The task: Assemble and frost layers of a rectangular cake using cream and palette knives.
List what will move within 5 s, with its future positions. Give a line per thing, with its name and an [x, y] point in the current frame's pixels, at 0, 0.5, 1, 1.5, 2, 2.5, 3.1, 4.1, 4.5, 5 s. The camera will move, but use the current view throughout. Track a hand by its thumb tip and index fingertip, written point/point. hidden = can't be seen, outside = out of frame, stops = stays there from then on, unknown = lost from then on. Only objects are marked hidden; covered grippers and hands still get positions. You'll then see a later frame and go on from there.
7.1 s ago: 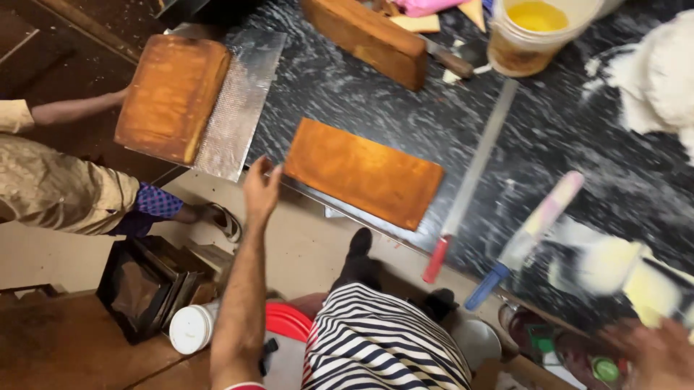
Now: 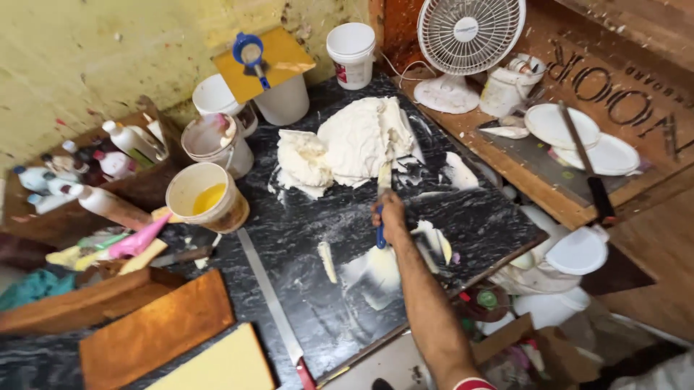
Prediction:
blue-handled palette knife: [384, 198] [440, 241] [484, 266] [400, 316] [385, 286] [458, 249] [381, 365] [268, 382] outside outside
right hand: [384, 194]/[380, 197] [458, 283]/[455, 256] [490, 294]/[500, 274] [416, 340]/[409, 333] [411, 316]/[410, 297] [481, 288]/[473, 276] outside/[389, 359] outside outside outside

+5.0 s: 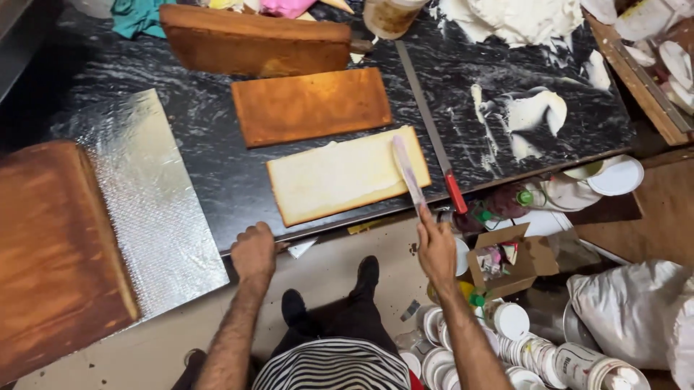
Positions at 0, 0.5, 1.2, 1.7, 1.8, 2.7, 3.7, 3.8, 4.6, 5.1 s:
blue-handled palette knife: [416, 195] [379, 236] [321, 232] [409, 149] [405, 140] [433, 170] [316, 219] [310, 232] [425, 200] [462, 159]
left hand: [284, 245]/[259, 235] [288, 241]/[261, 235] [288, 238]/[264, 231] [289, 235]/[267, 226] [288, 234]/[267, 224] [285, 244]/[258, 234] [260, 251]/[242, 242] [256, 253]/[243, 242] [382, 222]/[386, 199] [423, 219]/[428, 200]
right hand: [420, 227]/[422, 206] [389, 280]/[387, 253] [345, 265]/[341, 242] [434, 161]/[418, 143] [425, 143]/[417, 129] [440, 205]/[439, 184] [333, 241]/[324, 219] [340, 256]/[327, 235] [430, 210]/[425, 191] [468, 186]/[461, 169]

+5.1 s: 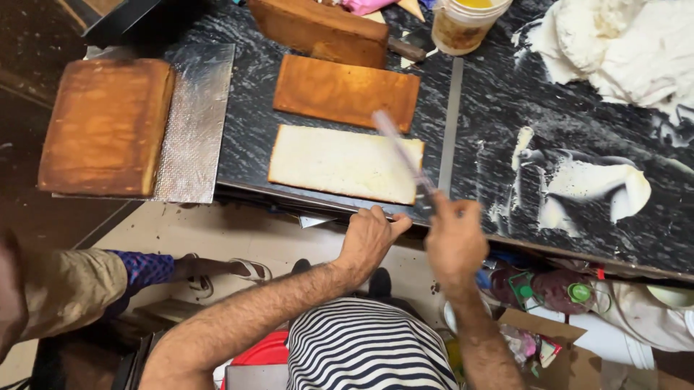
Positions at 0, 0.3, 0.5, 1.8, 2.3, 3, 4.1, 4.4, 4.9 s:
blue-handled palette knife: [421, 179] [496, 197] [492, 190] [495, 203] stops
golden-brown crusted cake layer: [346, 93] [346, 93] [346, 93] [345, 127] [351, 166] [351, 164] [350, 165] [348, 168] [343, 165]
left hand: [381, 229]/[393, 213] [387, 239]/[398, 225] [373, 258]/[382, 238] [281, 117]/[283, 112] [286, 160]/[286, 151] [288, 156]/[287, 150] [296, 149]/[278, 140] [321, 154]/[295, 131] [352, 167]/[339, 137]
right hand: [434, 216]/[434, 195] [488, 222]/[504, 207] [482, 214]/[495, 191] [403, 133]/[407, 119] [406, 170]/[409, 151] [411, 166]/[420, 153] [428, 180]/[441, 170] [416, 188]/[438, 172] [361, 175]/[379, 147]

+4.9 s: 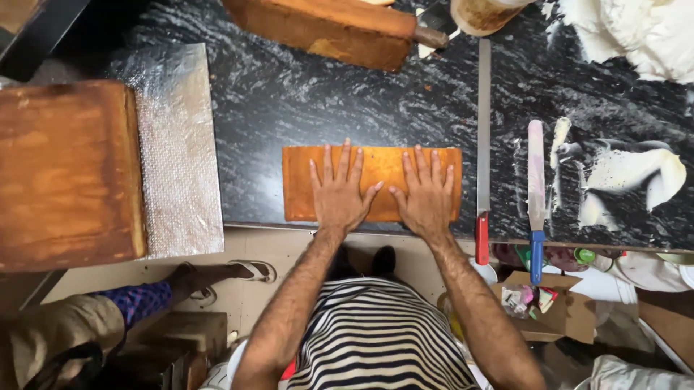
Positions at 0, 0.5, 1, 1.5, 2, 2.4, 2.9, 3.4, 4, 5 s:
pale sponge cake layer with one brown face: hidden hidden hidden hidden hidden hidden hidden [385, 132] [355, 155] [354, 152]
left hand: [380, 184]/[359, 149] [298, 178]/[284, 158] [362, 186]/[337, 148] [318, 180]/[285, 160] [318, 173]/[280, 153] [315, 172]/[289, 156] [315, 167]/[306, 163] [317, 169]/[299, 138] [245, 167]/[258, 151] [344, 145]/[328, 112]
right hand: [390, 190]/[406, 155] [359, 208]/[379, 165] [395, 189]/[429, 157] [439, 178]/[468, 160] [467, 176]/[475, 168] [392, 195]/[403, 159] [443, 185]/[451, 178] [448, 188]/[465, 151] [434, 172]/[438, 148] [349, 147]/[369, 117]

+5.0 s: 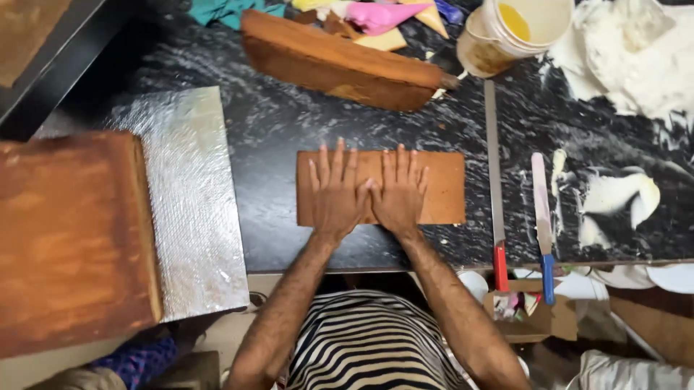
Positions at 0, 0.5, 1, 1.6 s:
left hand: [371, 182]/[353, 149] [393, 158]/[367, 145] [432, 164]/[404, 153] [453, 195]/[436, 153]
right hand: [371, 181]/[389, 151] [481, 248]/[502, 228] [484, 233]/[502, 214] [474, 243]/[486, 220]

